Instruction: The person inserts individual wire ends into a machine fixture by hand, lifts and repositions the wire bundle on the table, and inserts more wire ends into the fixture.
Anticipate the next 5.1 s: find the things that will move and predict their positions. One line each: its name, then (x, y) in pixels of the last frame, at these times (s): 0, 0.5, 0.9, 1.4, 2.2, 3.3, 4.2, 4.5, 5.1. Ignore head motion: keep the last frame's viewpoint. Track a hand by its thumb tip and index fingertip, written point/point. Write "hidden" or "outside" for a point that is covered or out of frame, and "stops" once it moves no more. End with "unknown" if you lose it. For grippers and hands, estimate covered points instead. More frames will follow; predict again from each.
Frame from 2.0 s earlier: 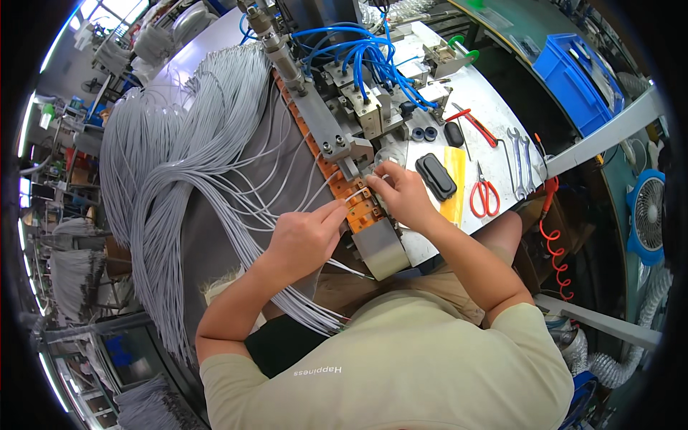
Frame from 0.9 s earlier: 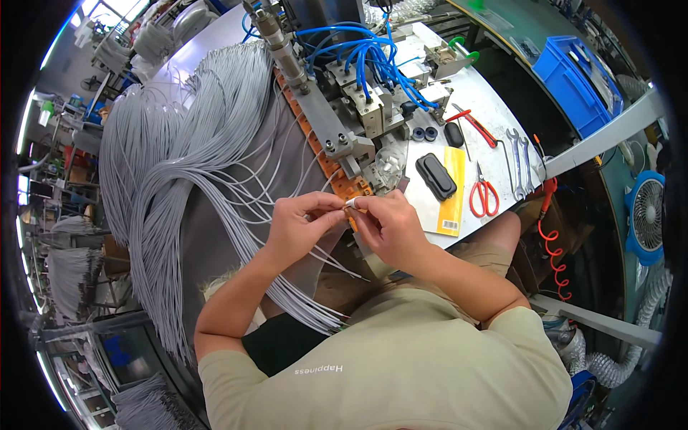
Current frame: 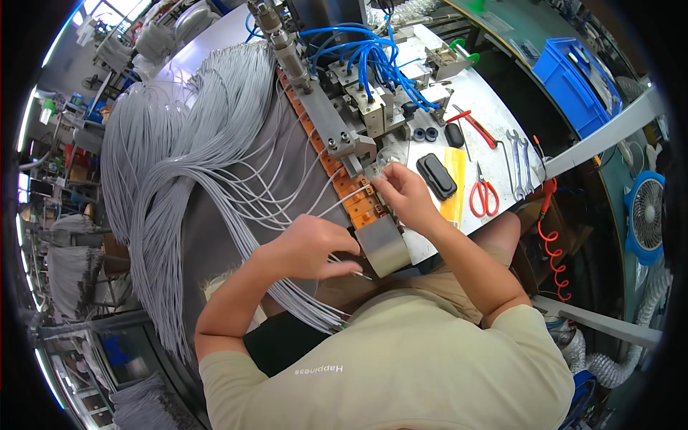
grey wire: (335, 205) (336, 204) (322, 186) (322, 186) (322, 186) hidden hidden hidden hidden
grey wire: (338, 260) (326, 232) (318, 214) (322, 211) (325, 216) (335, 201) (323, 186) (323, 186) hidden
grey wire: hidden hidden (333, 233) (333, 233) (333, 233) hidden (324, 217) (324, 219) (341, 206)
left hand: (350, 251)/(351, 242) (351, 248)/(355, 237) (342, 217)/(344, 207) (337, 210)/(340, 201) (343, 219)/(346, 212) (345, 277)/(353, 269) (344, 218)/(345, 208) (346, 216)/(346, 205) (339, 251)/(342, 219)
right hand: (375, 180)/(383, 182) (372, 178)/(377, 185) (369, 212)/(374, 207) (357, 209)/(354, 200) (360, 217)/(361, 206) (376, 177)/(380, 184) (363, 215)/(361, 205) (359, 216)/(359, 206) (369, 189)/(374, 183)

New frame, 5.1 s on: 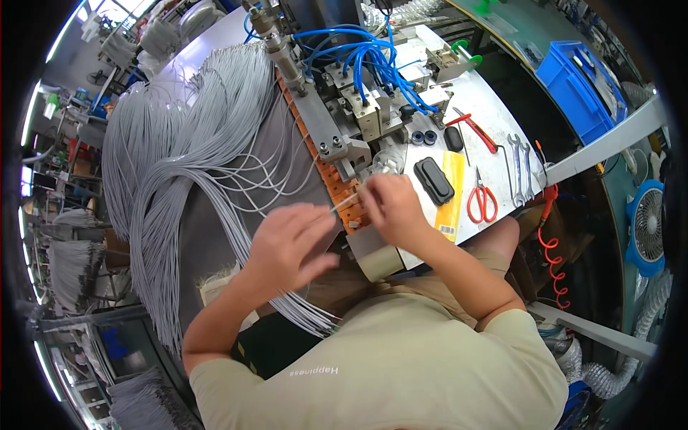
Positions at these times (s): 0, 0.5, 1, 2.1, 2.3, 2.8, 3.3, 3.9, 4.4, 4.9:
grey wire: (333, 210) (321, 212) (330, 209) (318, 188) (318, 188) (318, 188) (318, 188) hidden hidden hidden
grey wire: hidden hidden (330, 263) (318, 218) (319, 221) (318, 222) (319, 223) (332, 208) (317, 189) (317, 189)
left hand: (330, 254)/(333, 223) (317, 294)/(327, 278) (345, 279)/(353, 264) (336, 218)/(339, 210) (339, 220)/(341, 211) (339, 221)/(341, 213) (339, 225)/(342, 223) (347, 256)/(354, 243) (336, 221)/(343, 210) (339, 221)/(343, 212)
right hand: (363, 192)/(367, 186) (362, 179)/(368, 183) (368, 180)/(373, 187) (353, 216)/(353, 208) (354, 217)/(353, 209) (352, 218)/(353, 211) (347, 213)/(353, 208) (367, 181)/(375, 187) (378, 199)/(381, 202) (353, 218)/(356, 210)

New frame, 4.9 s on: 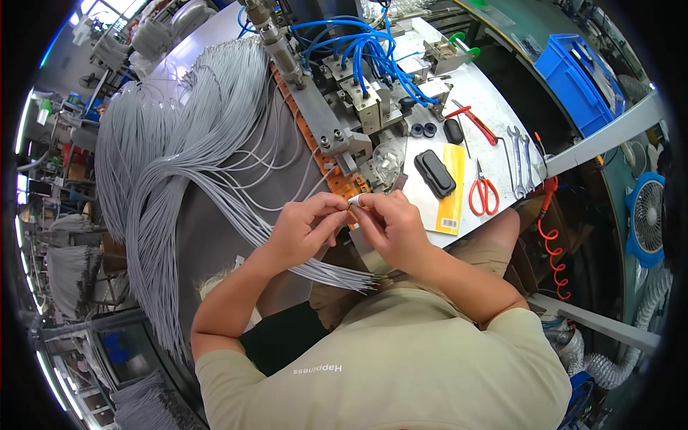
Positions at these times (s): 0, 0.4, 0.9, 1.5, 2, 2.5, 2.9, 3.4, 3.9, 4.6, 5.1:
grey wire: (321, 217) (321, 222) (330, 207) (319, 183) (319, 183) (319, 183) (319, 183) (319, 183) (319, 183) (319, 183) hidden
grey wire: hidden hidden hidden (323, 222) (322, 215) (317, 218) (322, 218) (320, 219) (321, 216) (323, 220) (331, 210)
left hand: (343, 216)/(346, 207) (339, 223)/(344, 216) (356, 263)/(354, 256) (345, 224)/(349, 215) (343, 216)/(345, 201) (339, 216)/(340, 203) (337, 213)/(340, 203) (338, 216)/(341, 212) (338, 212)/(343, 204) (340, 219)/(344, 214) (333, 293)/(337, 279)
right hand: (358, 213)/(360, 205) (353, 215)/(359, 207) (369, 178)/(377, 180) (377, 173)/(383, 178) (359, 212)/(361, 202) (351, 213)/(354, 205) (352, 213)/(352, 207) (360, 210)/(360, 203) (355, 209)/(355, 204) (350, 214)/(357, 205) (369, 174)/(376, 178)

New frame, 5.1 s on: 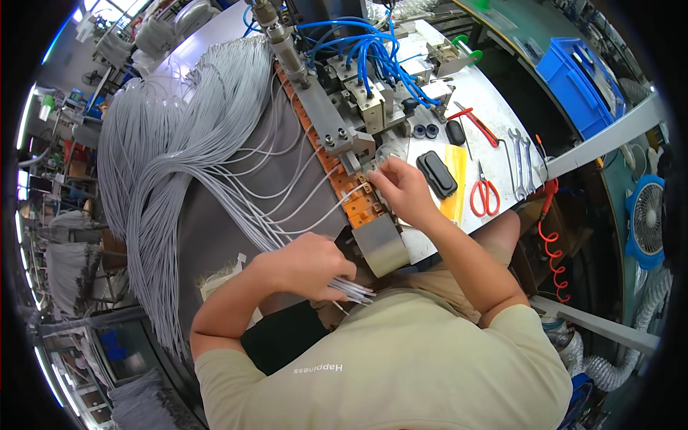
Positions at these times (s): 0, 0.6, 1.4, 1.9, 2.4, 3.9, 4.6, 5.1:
grey wire: (333, 209) (325, 185) (325, 185) hidden hidden hidden hidden hidden
grey wire: hidden (323, 218) (325, 221) (340, 198) (336, 201) (320, 187) hidden hidden
grey wire: hidden hidden hidden hidden (340, 242) (332, 218) (339, 205) (343, 200)
left hand: (334, 292)/(338, 278) (346, 220)/(351, 208) (343, 220)/(346, 215) (343, 214)/(339, 206) (356, 254)/(357, 252) (347, 219)/(349, 211) (352, 254)/(356, 248) (356, 239)/(360, 229)
right hand: (371, 174)/(378, 178) (385, 177)/(389, 183) (355, 219)/(359, 209) (374, 176)/(382, 178) (373, 171)/(377, 177) (362, 214)/(365, 210) (376, 179)/(383, 184) (377, 175)/(381, 179)

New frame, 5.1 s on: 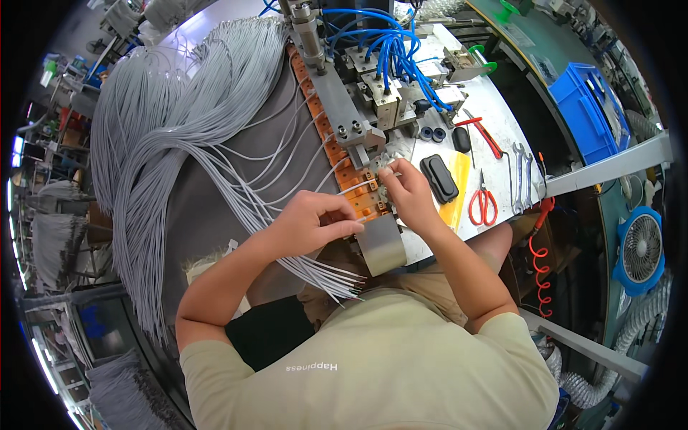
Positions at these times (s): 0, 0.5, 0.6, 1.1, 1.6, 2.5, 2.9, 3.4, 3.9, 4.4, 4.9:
grey wire: (342, 193) (325, 175) (325, 175) (325, 175) hidden hidden hidden hidden hidden hidden hidden
grey wire: (334, 225) (329, 208) (330, 209) (326, 211) (336, 198) (346, 191) (346, 191) (325, 175) (325, 175) hidden hidden
grey wire: hidden hidden hidden hidden hidden hidden hidden (328, 208) (327, 213) (341, 190) (337, 193)
left hand: (355, 235)/(359, 226) (350, 210)/(356, 201) (351, 210)/(355, 202) (345, 212)/(349, 209) (352, 242)/(355, 234) (347, 207)/(353, 195) (344, 211)/(349, 197) (349, 208)/(351, 201) (346, 213)/(349, 207) (349, 219)/(352, 208) (354, 262)/(359, 252)
right hand: (380, 173)/(384, 177) (368, 204)/(370, 196) (367, 207)/(369, 199) (362, 205)/(368, 199) (379, 174)/(385, 179) (376, 169)/(381, 179) (382, 172)/(386, 180) (365, 208)/(368, 197) (359, 215)/(364, 205) (377, 177)/(383, 178) (377, 169)/(383, 179)

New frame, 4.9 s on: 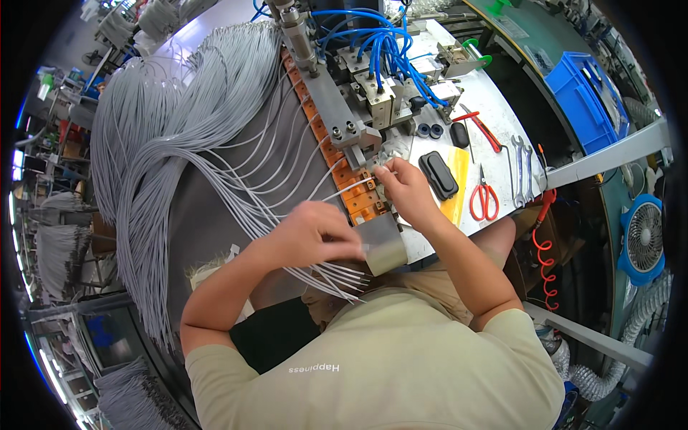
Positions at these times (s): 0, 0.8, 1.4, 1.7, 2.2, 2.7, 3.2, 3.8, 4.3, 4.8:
grey wire: (338, 193) (324, 174) (324, 174) hidden hidden hidden hidden hidden hidden hidden
grey wire: (335, 241) (327, 208) (326, 213) (341, 189) (342, 196) (320, 177) (320, 177) hidden hidden hidden
grey wire: hidden hidden hidden hidden (336, 243) (331, 211) (332, 205) (337, 207) (337, 211) (336, 216)
left hand: (356, 262)/(360, 252) (344, 209)/(350, 201) (343, 215)/(347, 212) (350, 219)/(348, 212) (354, 252)/(358, 242) (351, 214)/(355, 205) (353, 207)/(355, 198) (356, 212)/(358, 203) (352, 213)/(356, 203) (350, 230)/(350, 215)
right hand: (376, 168)/(382, 178) (363, 208)/(364, 199) (360, 208)/(366, 200) (375, 177)/(382, 179) (377, 174)/(383, 181) (375, 214)/(381, 207) (368, 209)/(370, 202) (369, 207)/(370, 202) (367, 210)/(370, 203) (370, 201)/(377, 197)

